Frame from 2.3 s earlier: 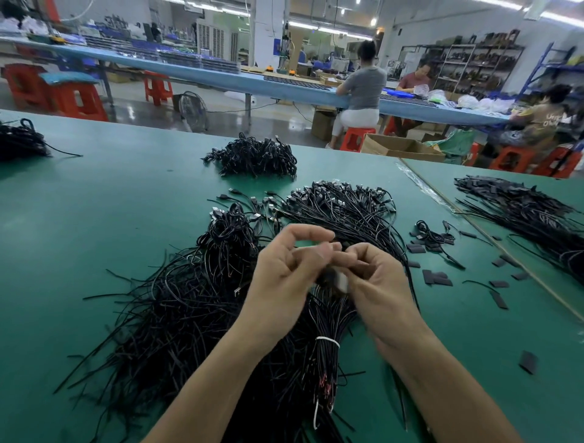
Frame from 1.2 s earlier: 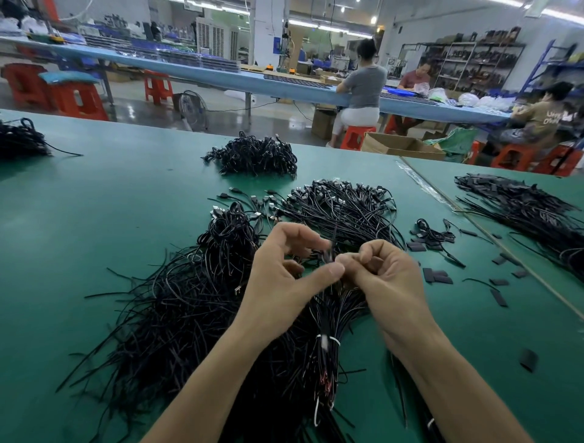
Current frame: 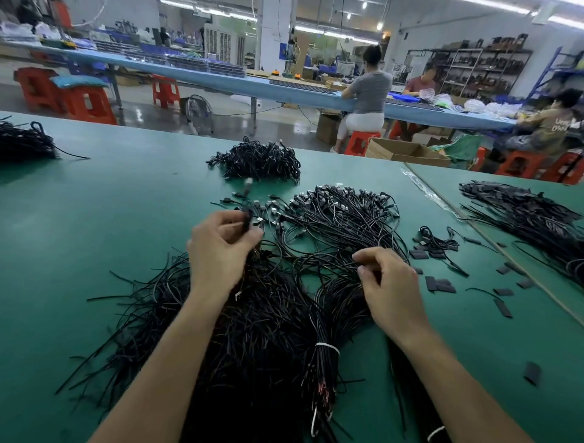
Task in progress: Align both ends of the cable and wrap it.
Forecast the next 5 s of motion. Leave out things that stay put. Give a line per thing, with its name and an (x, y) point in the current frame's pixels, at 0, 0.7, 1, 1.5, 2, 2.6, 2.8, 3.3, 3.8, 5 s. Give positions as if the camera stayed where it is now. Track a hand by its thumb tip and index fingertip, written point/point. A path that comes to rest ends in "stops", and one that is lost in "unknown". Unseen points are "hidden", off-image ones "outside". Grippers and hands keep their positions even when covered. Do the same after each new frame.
black USB cable: (246, 219) (221, 232) (229, 228) hidden hidden hidden hidden hidden hidden hidden
black USB cable: hidden hidden (357, 220) (293, 259) (304, 247) (290, 273) (272, 250) (304, 255) (324, 259) (274, 274)
left hand: (261, 232)/(250, 216) (217, 241)/(214, 228) (223, 236)/(228, 219) (264, 219)/(271, 233) (271, 215)/(272, 245) (292, 278)/(301, 216) (274, 253)/(291, 243) (302, 251)/(279, 273) (333, 267)/(313, 319) (266, 212)/(295, 234)
right hand: (359, 265)/(351, 254) (318, 267)/(338, 278) (339, 176)/(349, 211) (305, 267)/(311, 284) (362, 235)/(360, 266) (307, 275)/(260, 263) (275, 275)/(247, 270) (361, 276)/(370, 240) (336, 239)/(331, 243) (295, 284)/(292, 299)

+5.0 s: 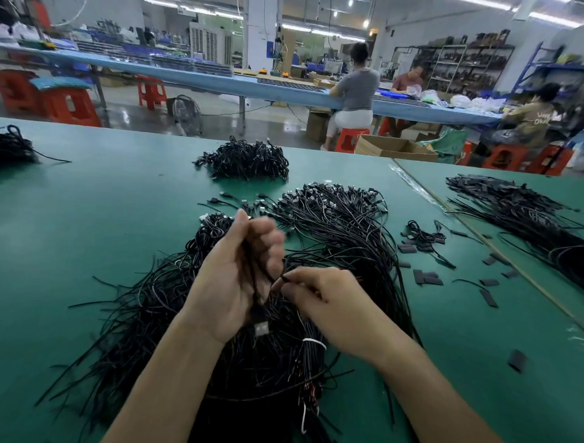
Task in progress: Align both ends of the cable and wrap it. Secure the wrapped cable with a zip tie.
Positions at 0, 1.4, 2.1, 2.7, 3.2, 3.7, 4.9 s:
black USB cable: (257, 272) (291, 291) (286, 296) (250, 248) (277, 257) (282, 265) (285, 301)
black twist tie: hidden hidden hidden hidden (297, 253) (274, 254) hidden
left hand: (247, 210)/(276, 231) (307, 248)/(308, 315) (300, 247)/(332, 277) (240, 220)/(261, 256) (268, 222)/(294, 277) (277, 231)/(304, 248) (309, 247)/(297, 304)
right hand: (280, 282)/(278, 297) (297, 272)/(307, 274) (287, 263)/(294, 265) (288, 327)/(293, 325) (307, 255)/(307, 252) (295, 271)/(284, 268) (295, 289)/(297, 296)

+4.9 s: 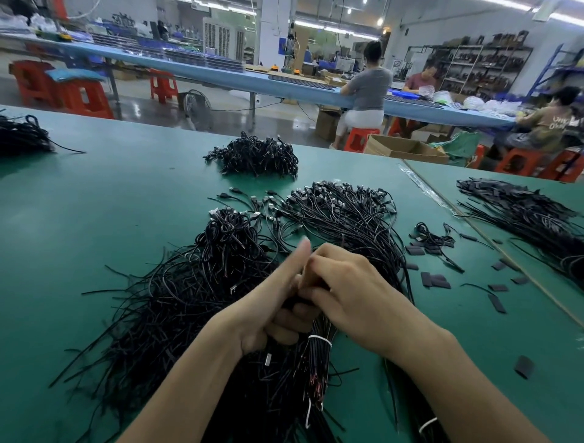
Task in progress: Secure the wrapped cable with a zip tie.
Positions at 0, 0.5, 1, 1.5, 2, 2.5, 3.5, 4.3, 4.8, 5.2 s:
black USB cable: (294, 297) (305, 308) (306, 300) (330, 243) (317, 257) (334, 253) (335, 276) (309, 270) (302, 248) (239, 221)
black twist tie: hidden hidden hidden (330, 255) (319, 266) (334, 267) (332, 266) (313, 269) hidden hidden
left hand: (320, 245)/(305, 300) (337, 343)/(332, 326) (327, 328)/(327, 315) (338, 266)/(334, 242) (295, 247)/(310, 223) (345, 275)/(320, 266) (332, 279)/(319, 266) (305, 262)/(318, 262) (300, 269)/(295, 246) (241, 222)/(243, 210)
right hand: (304, 286)/(306, 293) (310, 307)/(301, 303) (320, 294)/(312, 290) (334, 247)/(351, 247) (321, 271)/(343, 268) (334, 261)/(364, 263) (339, 259)/(365, 271) (319, 274)/(343, 278) (324, 284)/(332, 286) (329, 264)/(327, 255)

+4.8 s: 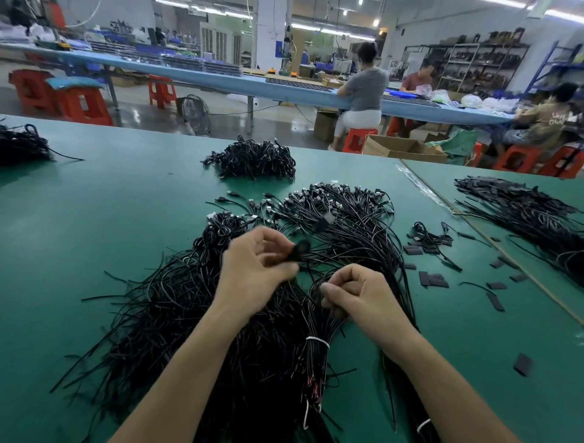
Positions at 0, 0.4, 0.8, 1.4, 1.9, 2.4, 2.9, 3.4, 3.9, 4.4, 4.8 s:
black USB cable: (297, 250) (236, 225) hidden hidden hidden hidden hidden hidden hidden hidden hidden
black USB cable: hidden hidden (320, 255) (335, 293) (280, 273) (331, 231) (290, 239) (323, 243) (302, 263) (309, 269) (265, 283)
left hand: (296, 271)/(290, 248) (238, 226)/(240, 214) (335, 270)/(332, 271) (341, 331)/(319, 341) (285, 243)/(287, 248) (284, 222)/(280, 234) (214, 201)/(219, 213) (246, 222)/(240, 244) (294, 252)/(289, 265) (323, 284)/(300, 334) (266, 226)/(302, 237)
right hand: (320, 286)/(329, 288) (326, 266)/(324, 257) (319, 228)/(327, 255) (351, 252)/(342, 279) (303, 268)/(285, 269) (395, 232)/(398, 245) (370, 271)/(373, 305) (382, 186)/(390, 227) (286, 287)/(283, 265) (326, 235)/(320, 253) (278, 307)/(284, 324)

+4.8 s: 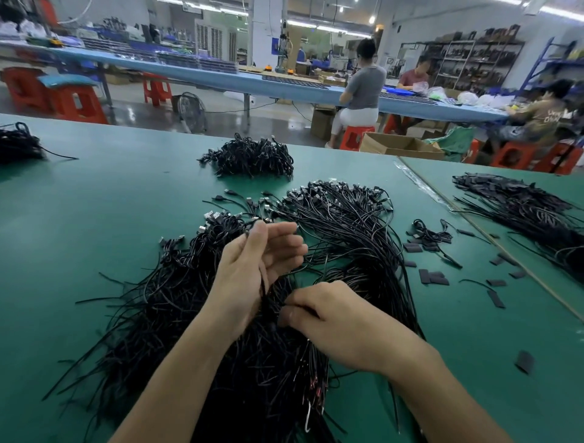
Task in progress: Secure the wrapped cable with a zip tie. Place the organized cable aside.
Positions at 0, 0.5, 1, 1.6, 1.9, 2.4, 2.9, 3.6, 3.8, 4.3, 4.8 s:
black USB cable: (264, 283) (287, 288) (273, 257) (260, 270) (290, 265) (291, 309) (287, 298) (249, 258) (245, 248) (286, 270) (283, 259)
black twist tie: hidden hidden hidden hidden hidden hidden hidden hidden hidden (266, 251) (287, 254)
left hand: (265, 224)/(301, 235) (307, 242)/(292, 310) (284, 233)/(307, 233) (268, 213)/(289, 236) (305, 251)/(322, 273) (320, 268)/(282, 320) (298, 247)/(334, 290) (233, 213)/(255, 261) (232, 213)/(258, 261) (290, 244)/(302, 250) (256, 218)/(307, 226)
right hand: (278, 308)/(283, 325) (301, 263)/(308, 279) (287, 287)/(304, 310) (281, 288)/(286, 318) (293, 297)/(292, 320) (311, 292)/(318, 289) (287, 263)/(297, 264) (286, 324)/(297, 338) (297, 319)/(308, 331) (292, 264)/(291, 272) (293, 263)/(287, 272)

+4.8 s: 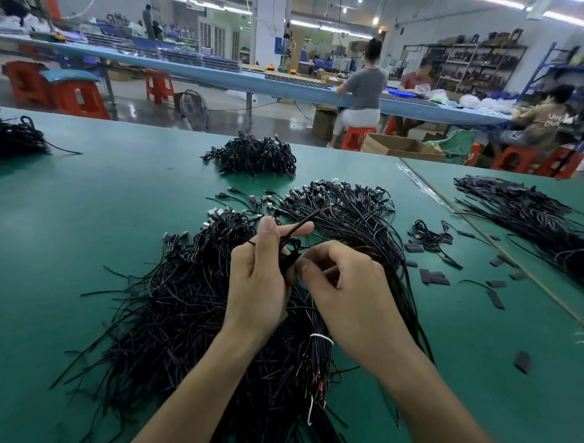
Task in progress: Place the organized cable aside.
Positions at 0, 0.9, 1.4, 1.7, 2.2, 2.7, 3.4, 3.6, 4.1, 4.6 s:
black USB cable: (289, 254) (291, 283) (301, 295) (306, 303) (304, 292) (330, 241) (330, 256) (324, 256) (316, 281) (326, 258)
black twist tie: (294, 249) hidden hidden hidden hidden (325, 252) (332, 268) (327, 270) (328, 276) (325, 265)
left hand: (264, 213)/(313, 222) (293, 230)/(295, 282) (336, 320)/(333, 314) (335, 337)/(332, 319) (319, 280)/(333, 274) (322, 252)/(315, 251) (349, 276)/(322, 252) (340, 275)/(311, 262) (324, 244)/(320, 247) (327, 271)/(318, 266)
right hand: (299, 258)/(293, 267) (304, 287)/(299, 285) (301, 284)/(302, 279) (301, 291)/(305, 289) (319, 266)/(322, 274) (326, 250)/(324, 259) (332, 262)/(331, 272) (327, 262)/(327, 271) (318, 272)/(315, 281) (328, 260)/(325, 267)

